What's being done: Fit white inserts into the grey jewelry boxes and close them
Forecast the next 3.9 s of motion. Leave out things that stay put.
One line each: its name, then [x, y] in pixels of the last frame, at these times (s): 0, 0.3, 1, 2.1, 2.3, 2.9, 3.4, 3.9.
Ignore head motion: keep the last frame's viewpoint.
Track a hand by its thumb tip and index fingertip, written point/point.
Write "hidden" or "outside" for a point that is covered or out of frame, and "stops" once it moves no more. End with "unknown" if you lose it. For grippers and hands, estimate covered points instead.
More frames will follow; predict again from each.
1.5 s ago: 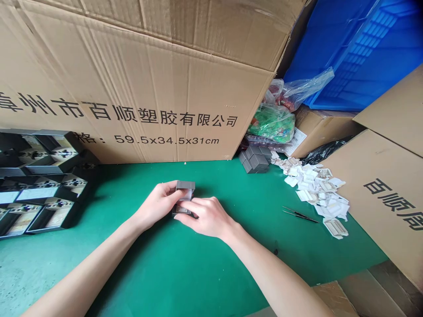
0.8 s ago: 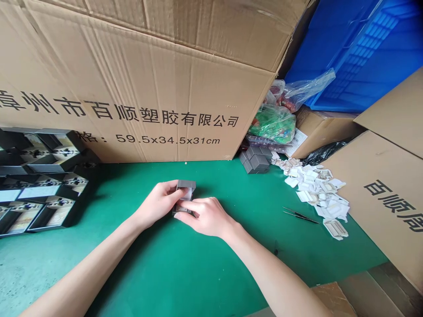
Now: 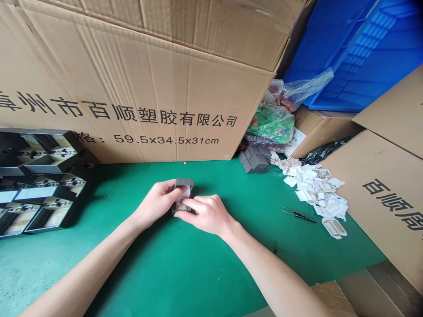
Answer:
grey hinged jewelry box: [183, 195] [183, 194] [184, 195] [184, 191] [186, 194] [191, 196] stops
left hand: [188, 188]/[191, 191] [187, 187]/[190, 189] [188, 188]/[191, 189] [188, 192]/[191, 184] [187, 195]/[192, 183] [185, 197]/[193, 182] [186, 194]/[194, 185] [185, 195]/[193, 186]
right hand: [177, 213]/[182, 206] [176, 213]/[184, 208] [178, 214]/[181, 209] [181, 211]/[181, 209] [197, 194]/[199, 197] [197, 194]/[192, 185] stops

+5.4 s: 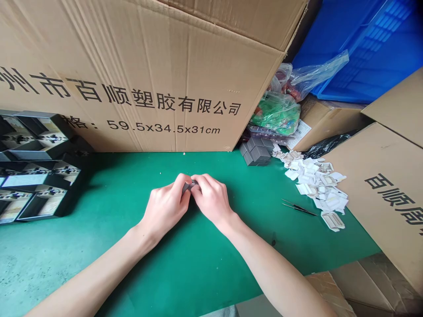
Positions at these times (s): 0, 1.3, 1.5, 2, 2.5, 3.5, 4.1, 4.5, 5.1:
left hand: [182, 191]/[187, 186] [182, 190]/[191, 181] [181, 189]/[191, 182] [180, 189]/[191, 183] [184, 188]/[193, 178] stops
right hand: [197, 184]/[191, 180] [197, 186]/[188, 172] [198, 186]/[188, 173] [197, 186]/[186, 172] [196, 186]/[187, 169] [197, 185]/[189, 172] [198, 184]/[188, 170] [199, 184]/[191, 172] [199, 185]/[190, 175]

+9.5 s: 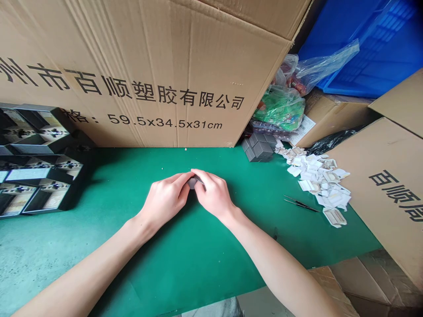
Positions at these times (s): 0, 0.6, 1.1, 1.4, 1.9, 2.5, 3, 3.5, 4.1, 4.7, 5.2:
grey hinged jewelry box: [193, 182] [193, 182] [193, 182] [193, 181] [193, 179] [196, 180] [192, 177] [174, 160] stops
white box insert: [334, 217] [334, 217] [334, 217] [334, 217] [334, 217] [337, 216] [282, 197] [204, 165] [196, 169] [185, 180] [185, 181]
left hand: [185, 183]/[194, 174] [185, 184]/[195, 174] [185, 183]/[194, 173] [184, 184]/[193, 173] [181, 178]/[188, 170] [185, 179]/[191, 170] [180, 175]/[186, 168] [163, 158]/[167, 159] [162, 156]/[173, 154] stops
right hand: [200, 180]/[190, 172] [200, 181]/[191, 172] [200, 180]/[191, 171] [197, 181]/[189, 170] [231, 168]/[225, 160] [327, 213]/[331, 208] [282, 205]/[280, 193] [200, 167]/[207, 149] [196, 178]/[198, 162] [187, 190]/[185, 172] [186, 189]/[184, 174]

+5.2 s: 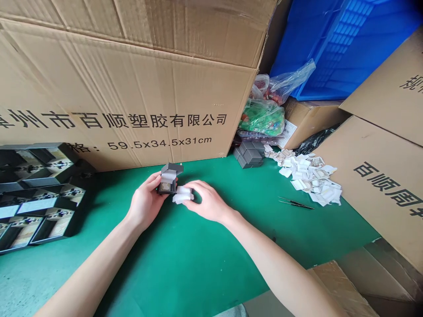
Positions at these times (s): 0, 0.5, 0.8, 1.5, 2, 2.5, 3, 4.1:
white box insert: [183, 195] [185, 197] [181, 196] [180, 192] [184, 192] [191, 185] [193, 188] [192, 189]
left hand: [161, 177]/[169, 171] [162, 177]/[169, 171] [162, 177]/[169, 172] [160, 176]/[167, 172] [158, 174]/[166, 171] [182, 187]/[176, 169] [188, 190]/[177, 169] [187, 188]/[176, 169]
right hand: [184, 202]/[182, 189] [188, 205]/[180, 190] [181, 210]/[178, 189] [185, 197]/[179, 189] [189, 192]/[183, 191] [195, 183]/[190, 180] [191, 189]/[187, 181] [194, 187]/[193, 186]

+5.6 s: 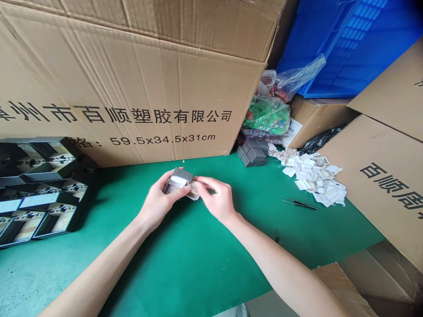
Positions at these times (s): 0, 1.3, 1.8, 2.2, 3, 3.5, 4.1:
grey hinged jewelry box: [178, 181] [177, 181] [178, 181] [172, 184] [179, 199] [184, 211] [184, 208]
white box insert: [194, 189] [192, 191] [196, 188] [198, 183] [202, 179] [199, 180] [194, 179]
left hand: [191, 186]/[184, 169] [189, 186]/[183, 170] [190, 186]/[184, 170] [175, 176]/[178, 173] [183, 198]/[193, 182] [182, 206]/[201, 197] [183, 205]/[200, 191]
right hand: [199, 183]/[194, 178] [195, 182]/[189, 178] [196, 183]/[201, 179] [202, 177]/[205, 176] [205, 174]/[204, 173] [205, 177]/[201, 174] [200, 183]/[192, 178]

